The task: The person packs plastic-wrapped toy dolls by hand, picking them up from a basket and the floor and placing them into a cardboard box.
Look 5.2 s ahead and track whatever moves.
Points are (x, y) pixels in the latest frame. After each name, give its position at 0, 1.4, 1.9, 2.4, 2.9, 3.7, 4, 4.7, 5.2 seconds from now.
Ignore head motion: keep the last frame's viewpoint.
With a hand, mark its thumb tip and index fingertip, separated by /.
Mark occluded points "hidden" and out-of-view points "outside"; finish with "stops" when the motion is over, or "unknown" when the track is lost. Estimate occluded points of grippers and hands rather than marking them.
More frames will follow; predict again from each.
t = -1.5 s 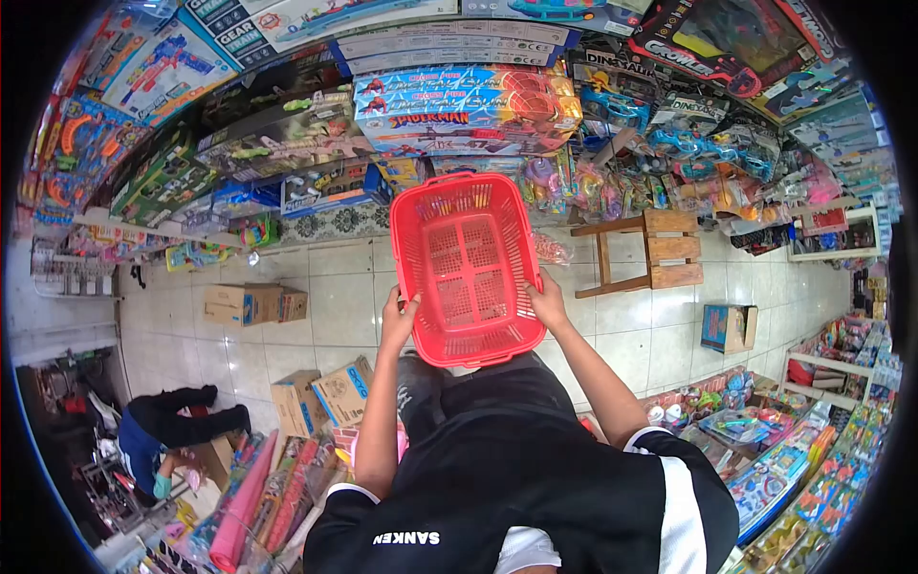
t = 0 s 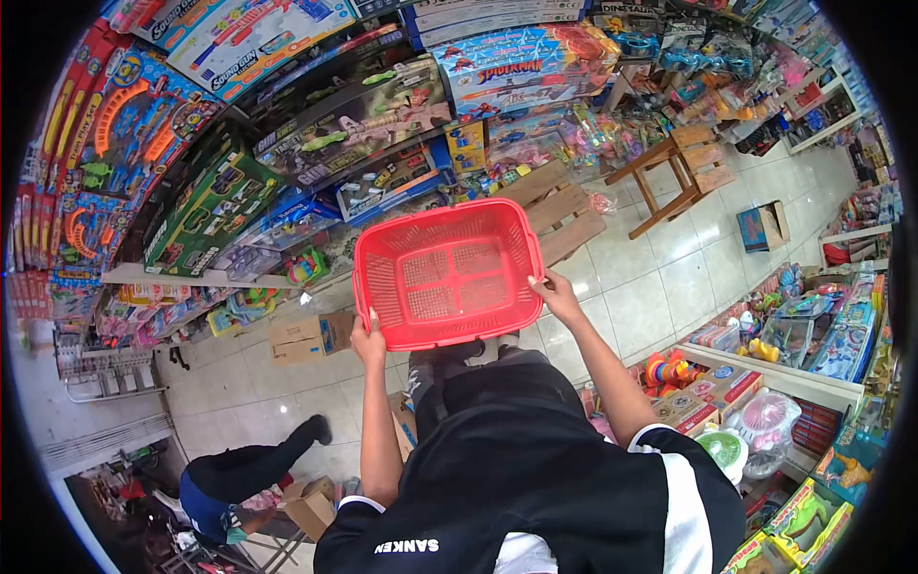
empty red plastic basket: (448, 276) (287, 329) (282, 341) (276, 333) (281, 324) stops
left hand: (371, 310)/(368, 315) (236, 350)/(240, 354) (237, 359)/(239, 360) (234, 338)/(222, 330) (318, 329)/(319, 319) (399, 353)/(396, 351) (438, 325)/(436, 325) (490, 275)/(483, 276) (508, 276)/(502, 277)
right hand: (531, 279)/(530, 273) (312, 338)/(320, 330) (302, 352)/(311, 345) (313, 353)/(318, 345) (429, 368)/(435, 368) (523, 428)/(523, 426) (524, 428)/(523, 427) (541, 408)/(539, 408) (576, 411)/(573, 410)

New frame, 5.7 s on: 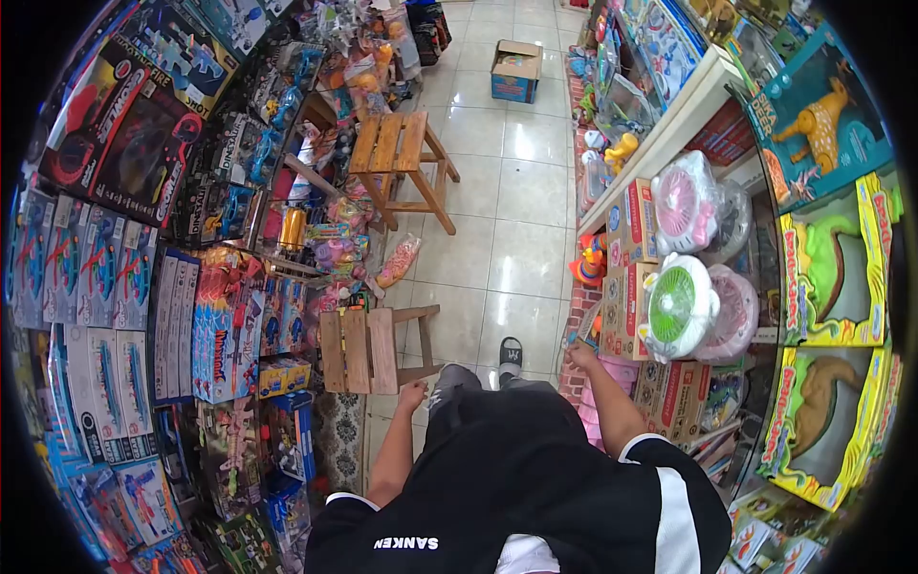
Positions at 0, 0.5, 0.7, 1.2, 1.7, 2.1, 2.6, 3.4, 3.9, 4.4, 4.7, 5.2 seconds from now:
left hand: (425, 382)/(426, 385) (421, 382)/(423, 385) (420, 368)/(423, 372) (414, 337)/(419, 341) (444, 336)/(447, 338) (458, 357)/(462, 357) (469, 400)/(475, 400) (482, 469)/(484, 463) (538, 461)/(539, 452) (535, 483)/(534, 477) (552, 515)/(549, 510) (537, 521)/(540, 519)
right hand: (567, 352)/(565, 352) (553, 325)/(554, 329) (549, 314)/(550, 317) (540, 263)/(542, 266) (539, 224)/(539, 228) (528, 227)/(531, 232) (504, 251)/(507, 253) (436, 340)/(441, 337) (413, 399)/(420, 392) (407, 441)/(410, 437) (417, 486)/(420, 482) (484, 532)/(483, 529)

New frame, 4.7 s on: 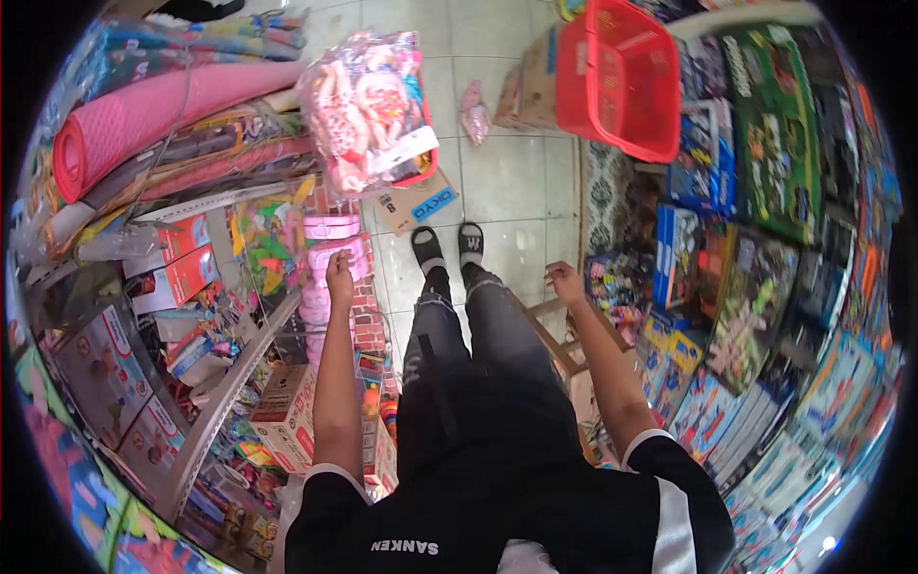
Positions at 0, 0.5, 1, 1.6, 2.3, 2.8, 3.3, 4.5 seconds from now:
red basket of wrapped dolls: (373, 118) (376, 124) (391, 130) (487, 219) (626, 402) (608, 411) (603, 411) (604, 402)
left hand: (343, 253)/(349, 253) (350, 196)/(342, 189) (372, 214)/(351, 198) (424, 298)/(408, 271) (591, 420)/(608, 399) (606, 403)/(617, 392) (621, 391)/(622, 391) (435, 300)/(428, 298)
right hand: (549, 274)/(545, 271) (427, 166)/(427, 160) (447, 176)/(443, 168) (526, 311)/(525, 299) (574, 461)/(583, 452) (563, 453)/(567, 449) (563, 457)/(556, 467) (459, 424)/(450, 426)

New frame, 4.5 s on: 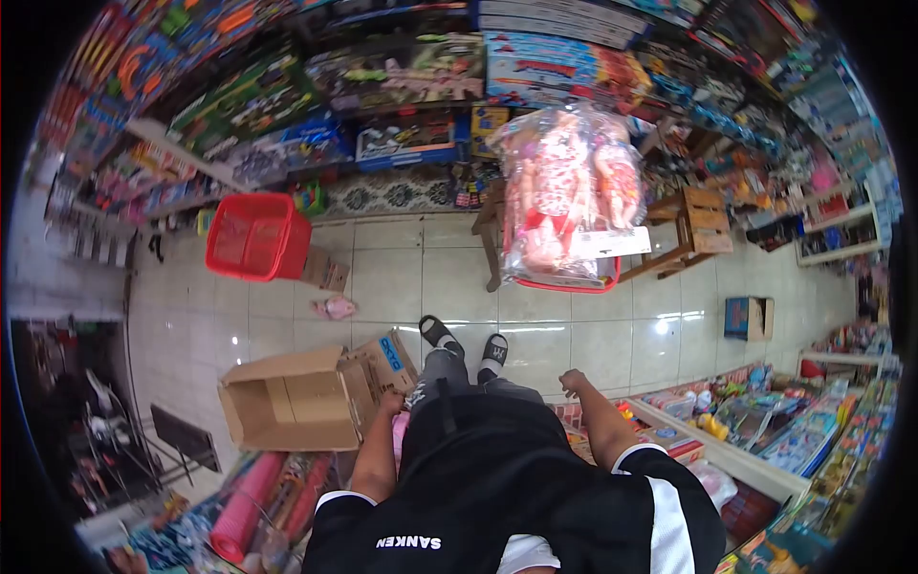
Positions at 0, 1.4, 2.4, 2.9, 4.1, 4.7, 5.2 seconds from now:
large open cardboard box: (294, 402) (196, 465) (207, 502) (236, 469) (832, 112) (874, 205) hidden
left hand: (404, 392)/(404, 396) (352, 441)/(354, 447) (364, 460)/(365, 459) (387, 477)/(386, 471) (717, 317)/(698, 299) (788, 290)/(780, 271) (813, 285)/(808, 272)
right hand: (557, 381)/(561, 388) (326, 377)/(321, 355) (333, 344)/(332, 341) (415, 311)/(399, 301) (803, 243)/(801, 234) (828, 282)/(828, 277) (835, 320)/(833, 317)

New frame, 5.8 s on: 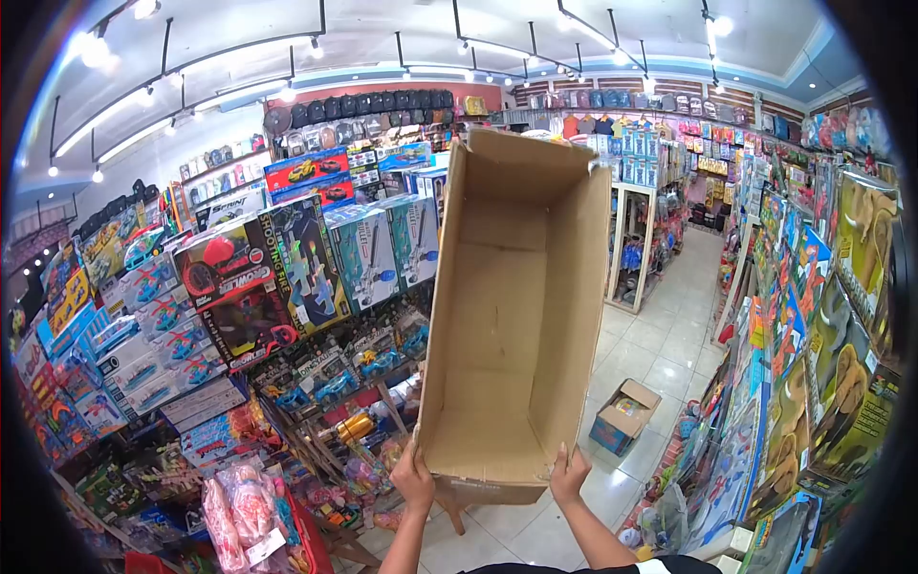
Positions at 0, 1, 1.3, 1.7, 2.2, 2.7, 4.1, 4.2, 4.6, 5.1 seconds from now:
large open cardboard box: (509, 316) (443, 439) (432, 440) (415, 428) (416, 427) (425, 424) (419, 437) stops
left hand: (417, 454)/(413, 439) (373, 497)/(371, 492) (386, 507)/(344, 509) (365, 500)/(352, 491) (341, 478)/(334, 469) (348, 488)/(348, 488) outside outside outside outside
right hand: (564, 447)/(562, 446) (486, 502)/(494, 503) (454, 505)/(462, 502) (414, 492)/(415, 482) (462, 398)/(463, 391) (492, 338)/(491, 340) (451, 533)/(456, 530) (440, 540)/(445, 537) (383, 560)/(387, 559) (308, 506)/(308, 502)

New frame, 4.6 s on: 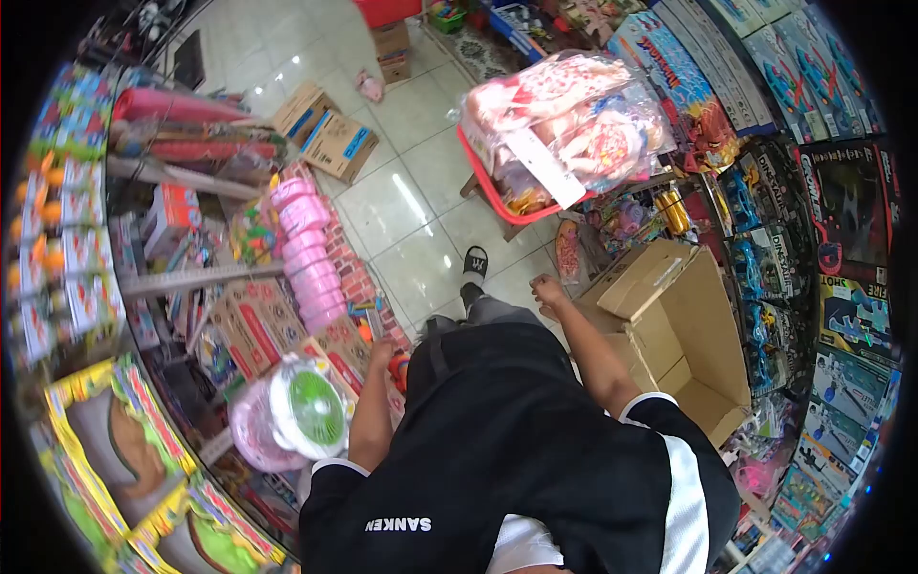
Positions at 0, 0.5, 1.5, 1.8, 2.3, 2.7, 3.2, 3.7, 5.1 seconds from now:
large wrapped doll in floral dress: (545, 90) (545, 90) (555, 67) (561, 71) (593, 206) (614, 297) (688, 314) (719, 351) (613, 329)
small wrapped doll in orange skirt: (605, 146) (605, 146) (621, 143) (632, 178) (615, 363) (578, 457) (611, 465) (669, 460) (633, 385)
left hand: (392, 335)/(396, 340) (451, 85)/(453, 82) (537, 54)/(545, 25) (547, 39)/(556, 31) (597, 177)/(612, 170) (624, 294)/(639, 270) (706, 317)/(711, 300) (737, 346)/(741, 335) (632, 331)/(637, 330)
right hand: (531, 283)/(532, 284) (611, 212)/(615, 211) (587, 130)/(636, 153) (607, 176)/(639, 197) (581, 374)/(609, 381) (548, 471)/(571, 472) (596, 483)/(604, 476) (664, 473)/(664, 468) (646, 412)/(650, 396)

